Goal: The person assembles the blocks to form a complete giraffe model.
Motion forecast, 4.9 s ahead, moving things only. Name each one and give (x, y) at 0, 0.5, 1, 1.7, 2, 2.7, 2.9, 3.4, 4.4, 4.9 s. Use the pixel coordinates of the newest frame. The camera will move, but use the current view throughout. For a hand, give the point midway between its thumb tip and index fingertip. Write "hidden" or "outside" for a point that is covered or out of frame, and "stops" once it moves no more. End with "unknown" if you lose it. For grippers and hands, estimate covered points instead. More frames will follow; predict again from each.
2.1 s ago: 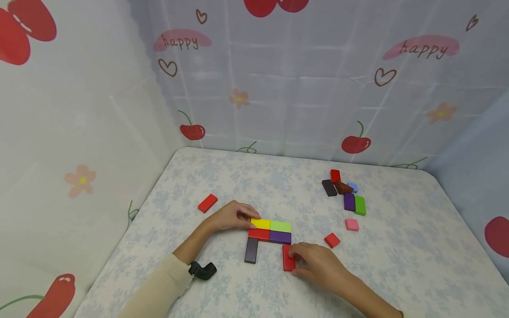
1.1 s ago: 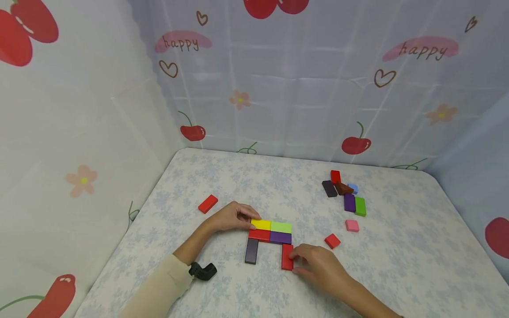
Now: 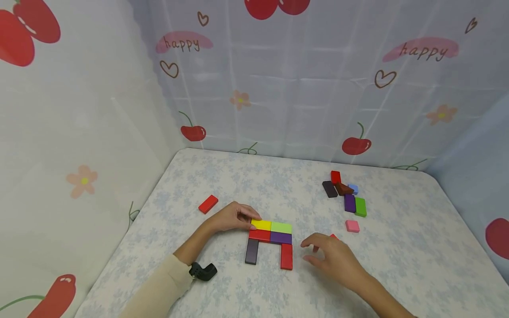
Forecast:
small red square block: (333, 236) (333, 236) (330, 245) (289, 260) (273, 270) (257, 277) (257, 277) (257, 277) (249, 270) (249, 269)
right hand: (306, 254) (335, 244) (333, 247) (293, 263) (277, 275) (261, 282) (260, 282) (263, 284) (255, 276) (255, 273)

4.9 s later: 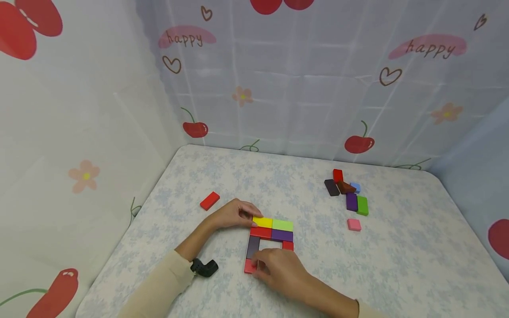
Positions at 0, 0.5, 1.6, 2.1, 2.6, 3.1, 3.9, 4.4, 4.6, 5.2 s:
small pink square block: (354, 224) (354, 224) (354, 225) (354, 225) (343, 226) (316, 239) (293, 272) (291, 278) (291, 277) (288, 274)
right hand: (256, 270) (300, 228) (358, 225) (359, 228) (349, 228) (322, 243) (298, 278) (296, 284) (297, 283) (293, 279)

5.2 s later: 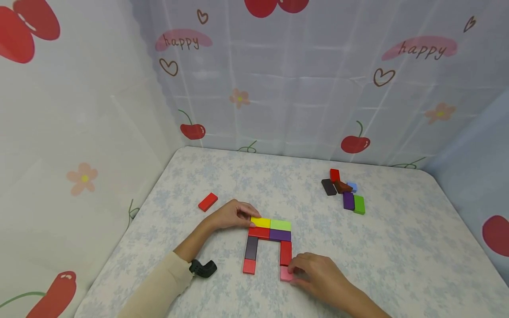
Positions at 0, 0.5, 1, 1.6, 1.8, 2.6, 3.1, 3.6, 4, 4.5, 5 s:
right hand: (291, 278) (290, 277) (290, 278) (312, 236) (323, 221) (352, 193) (360, 194) (360, 204) (361, 208) (363, 205) (356, 200)

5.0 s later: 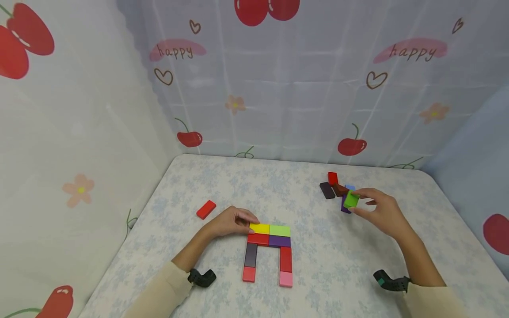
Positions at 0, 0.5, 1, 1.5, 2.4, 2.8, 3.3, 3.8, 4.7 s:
green rectangular block: (352, 201) (324, 211) (304, 225) (300, 230) stops
right hand: (354, 202) (327, 215) (305, 229) (301, 234) (298, 233) (298, 234) (298, 235) (313, 219) (348, 208)

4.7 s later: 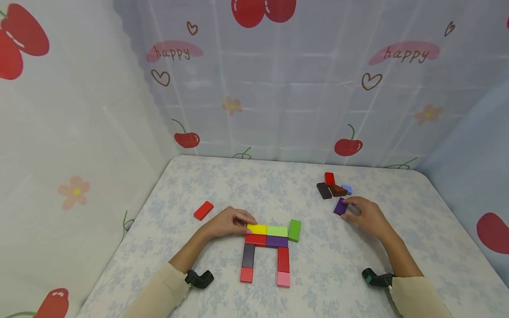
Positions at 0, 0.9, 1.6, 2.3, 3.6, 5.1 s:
purple rectangular block: (340, 207) (318, 208) (302, 209) (301, 210) (297, 212) (297, 213)
right hand: (345, 208) (321, 210) (306, 209) (306, 206) (301, 209) (325, 193)

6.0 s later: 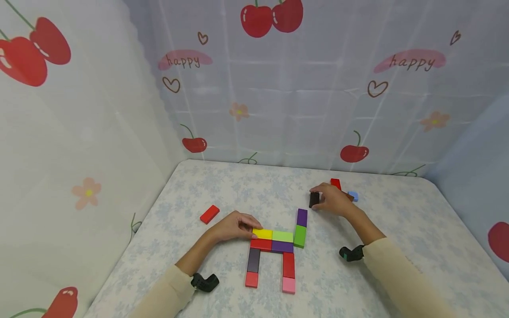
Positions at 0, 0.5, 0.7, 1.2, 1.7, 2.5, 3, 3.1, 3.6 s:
dark brown rectangular block: (314, 200) (313, 200) (310, 201) (305, 201) stops
right hand: (314, 199) (317, 196) (315, 197) (311, 198) (309, 198) (314, 193) (336, 175) (340, 173) (340, 183)

